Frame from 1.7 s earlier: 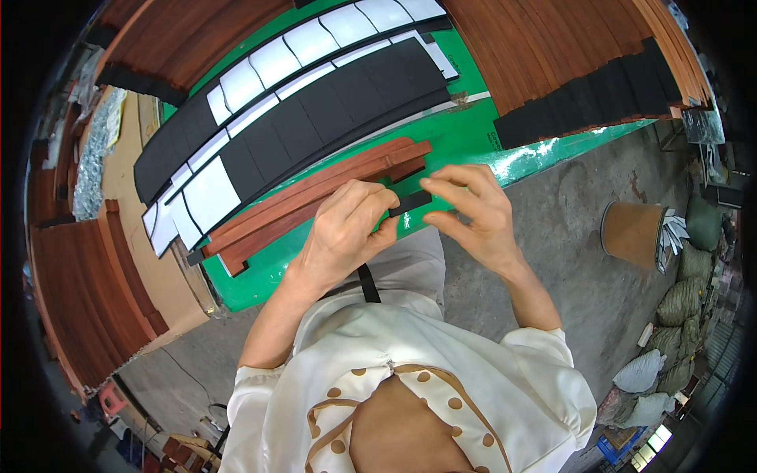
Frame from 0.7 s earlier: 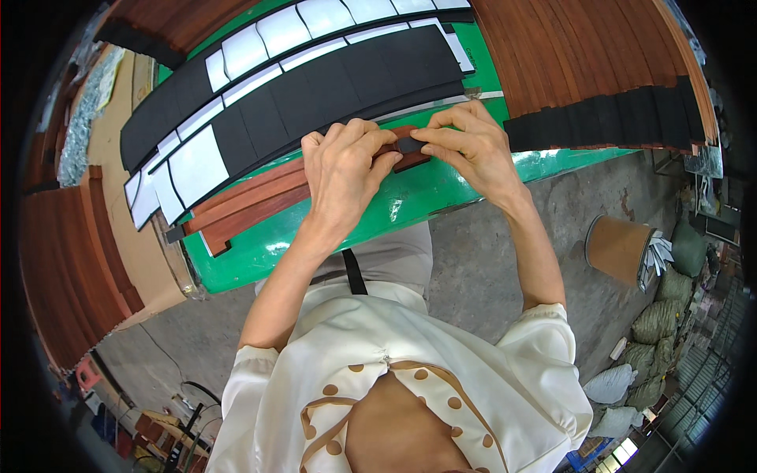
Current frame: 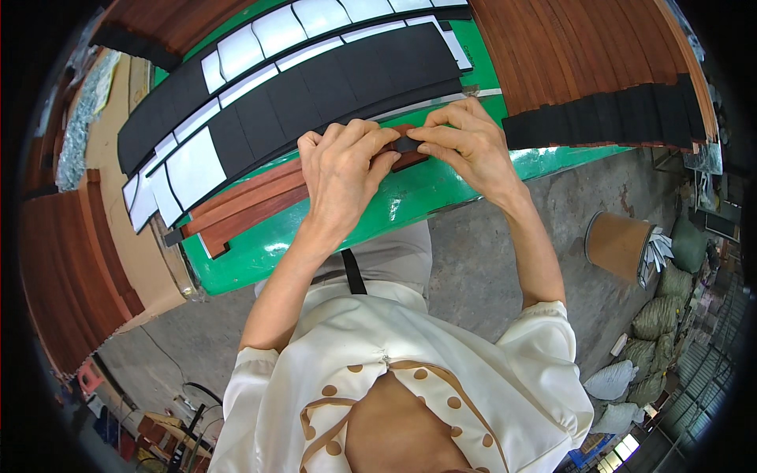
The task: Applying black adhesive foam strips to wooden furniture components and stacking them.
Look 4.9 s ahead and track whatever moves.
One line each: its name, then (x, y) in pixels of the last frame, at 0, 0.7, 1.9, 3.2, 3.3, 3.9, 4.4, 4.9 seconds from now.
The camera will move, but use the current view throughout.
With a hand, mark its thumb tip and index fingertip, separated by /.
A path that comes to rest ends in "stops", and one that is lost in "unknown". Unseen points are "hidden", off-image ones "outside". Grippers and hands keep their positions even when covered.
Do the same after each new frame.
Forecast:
reddish-brown notched wooden board: (296, 188) (295, 189) (300, 187) (303, 174) (300, 170) (323, 174) stops
left hand: (392, 157)/(390, 139) (395, 157)/(391, 138) (393, 153)/(396, 139) (213, 249)/(201, 235) (215, 250)/(197, 235) (189, 266)/(178, 253) (114, 238)/(101, 223) (102, 233)/(104, 234)
right hand: (423, 150)/(415, 135) (423, 148)/(415, 134) (433, 146)/(432, 130) (452, 138)/(453, 123) (448, 137)/(448, 123) (463, 121)/(460, 106) (438, 114)/(425, 103) (406, 125)/(395, 124)

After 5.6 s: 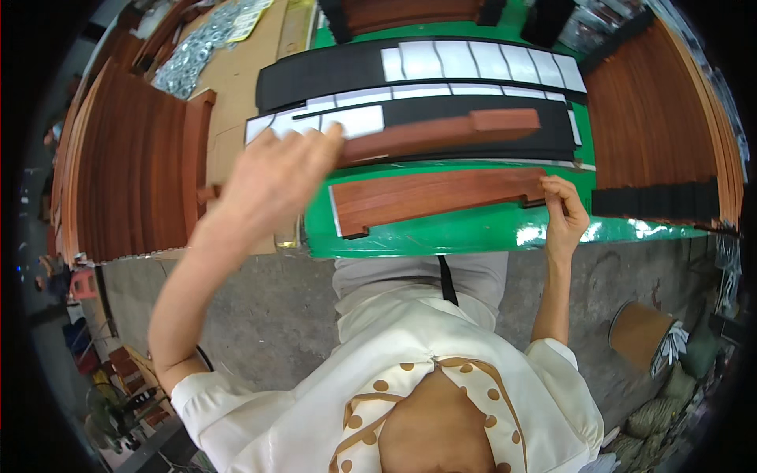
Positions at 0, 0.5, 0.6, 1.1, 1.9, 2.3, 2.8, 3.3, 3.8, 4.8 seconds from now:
reddish-brown notched wooden board: (396, 141) (440, 197) (439, 197) (438, 207) stops
left hand: (313, 165)/(328, 129) (444, 201)/(457, 179) (444, 205)/(458, 175) (330, 162)/(337, 129) (367, 162)/(378, 125) (369, 163)/(381, 124) (369, 162)/(383, 121) (370, 156)/(374, 121) (371, 155)/(379, 138) (368, 154)/(380, 130)
right hand: (548, 190)/(544, 186) (581, 198)/(579, 195) (577, 192)/(575, 189) (485, 107)/(472, 99) (395, 111)/(380, 112) (407, 111)/(391, 111) (399, 124)/(387, 119) (378, 114)/(382, 108) (407, 141)/(389, 135) (427, 147)/(423, 137)

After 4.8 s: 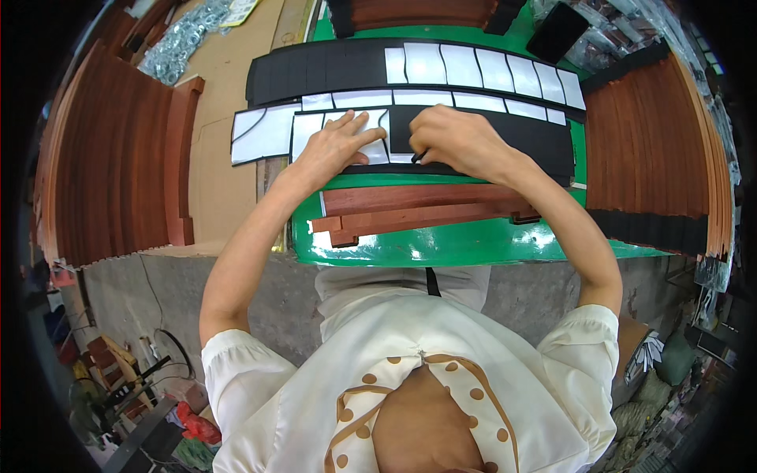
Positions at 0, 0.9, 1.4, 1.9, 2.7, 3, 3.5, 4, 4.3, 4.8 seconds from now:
black foam strip: (416, 157) (516, 219) (530, 246) (535, 205) (531, 203) (534, 204) (542, 202) (543, 203) (543, 204) hidden
left hand: (362, 158)/(377, 134) (492, 225)/(509, 214) (514, 262)/(531, 231) (519, 213)/(522, 197) (522, 212)/(526, 198) (522, 210)/(526, 199) (524, 211)/(532, 199) (524, 213)/(540, 205) (514, 226)/(537, 198) (360, 110)/(370, 83)
right hand: (428, 159)/(425, 148) (546, 222)/(531, 205) (537, 254)/(547, 241) (543, 214)/(545, 199) (539, 210)/(540, 196) (542, 212)/(545, 192) (546, 210)/(545, 195) (550, 196)/(547, 183) (566, 185)/(565, 169) (417, 63)/(411, 57)

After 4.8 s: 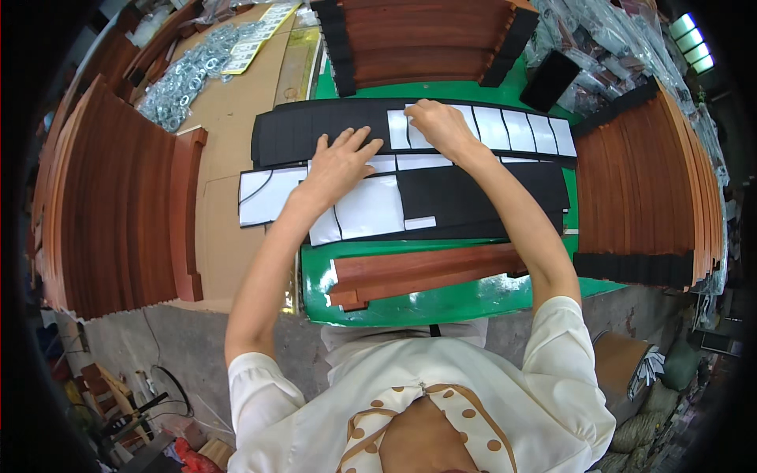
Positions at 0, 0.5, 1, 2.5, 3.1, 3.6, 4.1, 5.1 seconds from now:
reddish-brown notched wooden board: (433, 278) (433, 278) (433, 278) (433, 282) (434, 284) (435, 281) (447, 275) (431, 261)
black foam strip: hidden hidden hidden (504, 291) (510, 289) (524, 285) (543, 265) hidden
short black foam strip: hidden (396, 105) (382, 158) (344, 289) (346, 288) (352, 278) (339, 284) hidden
right hand: (419, 123)/(413, 117) (407, 102)/(405, 99) (399, 165)/(392, 160) (364, 293)/(351, 284) (363, 294)/(351, 284) (386, 293)/(377, 276) (385, 301)/(372, 289) (546, 258)/(546, 246)

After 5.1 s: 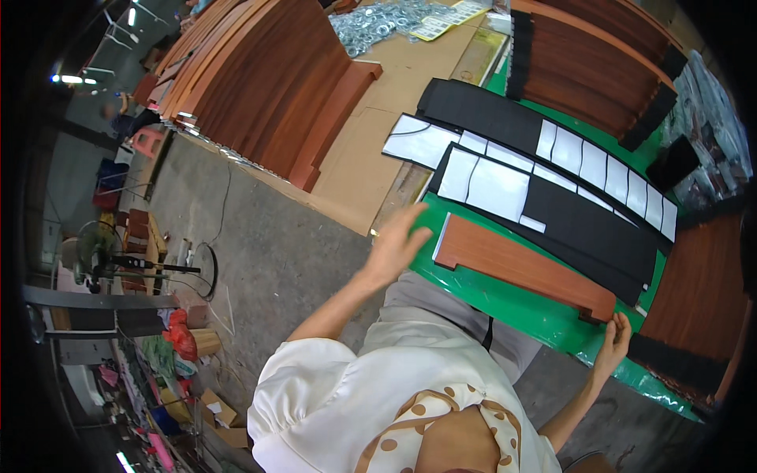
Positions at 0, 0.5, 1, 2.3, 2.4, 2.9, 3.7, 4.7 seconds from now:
reddish-brown notched wooden board: (331, 122) (336, 117) (400, 141) (547, 282) (545, 282) (541, 280) stops
black foam strip: hidden hidden hidden hidden hidden (532, 214) (536, 200) (633, 309)
left hand: (424, 231)/(422, 206) (328, 145)/(321, 137) (382, 170)/(386, 156) (461, 257)/(471, 236) (461, 257)/(472, 237) (496, 214)/(511, 211) (509, 201)/(516, 197) (614, 313)/(624, 297)
right hand: (611, 324)/(616, 313) (615, 306)/(614, 298) (536, 230)/(541, 212) (568, 300)/(566, 276) (567, 301)/(566, 277) (545, 220)/(546, 212) (553, 207)/(553, 201) (635, 321)/(642, 309)

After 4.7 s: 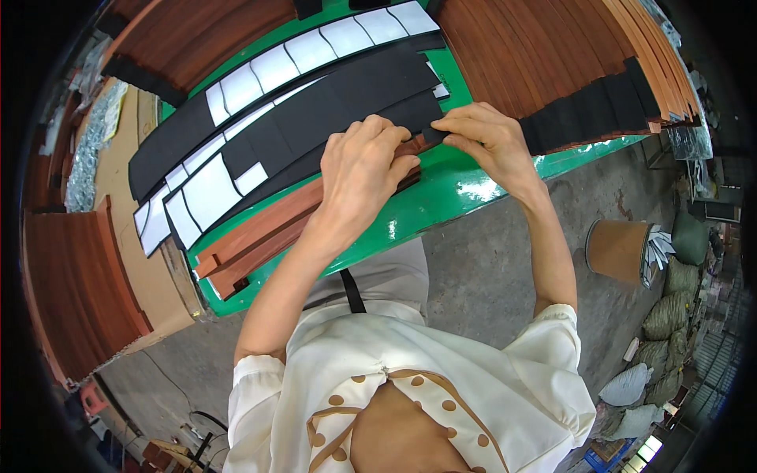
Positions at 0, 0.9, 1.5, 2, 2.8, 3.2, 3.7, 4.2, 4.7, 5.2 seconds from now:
reddish-brown notched wooden board: (317, 207) (319, 211) (321, 210) (327, 213) (283, 232) stops
black foam strip: (433, 135) (424, 140) (435, 135) (446, 133) (408, 150) stops
short black foam strip: hidden hidden hidden hidden hidden hidden (216, 105) (223, 104) (188, 114) (200, 279)
left hand: (410, 162)/(402, 138) (417, 154)/(411, 138) (415, 154)/(417, 135) (416, 160)/(428, 138) (243, 262)/(228, 223) (204, 161)/(204, 140) (214, 155)/(216, 132) (214, 152)/(218, 131) (191, 156)/(185, 134) (208, 286)/(187, 284)
right hand: (448, 143)/(441, 125) (439, 145)/(429, 129) (453, 135)/(445, 121) (457, 117)/(444, 110) (391, 71)/(384, 68) (237, 108)/(240, 107) (215, 107)/(220, 114) (224, 105)/(233, 107) (193, 115)/(203, 117) (222, 261)/(221, 238)

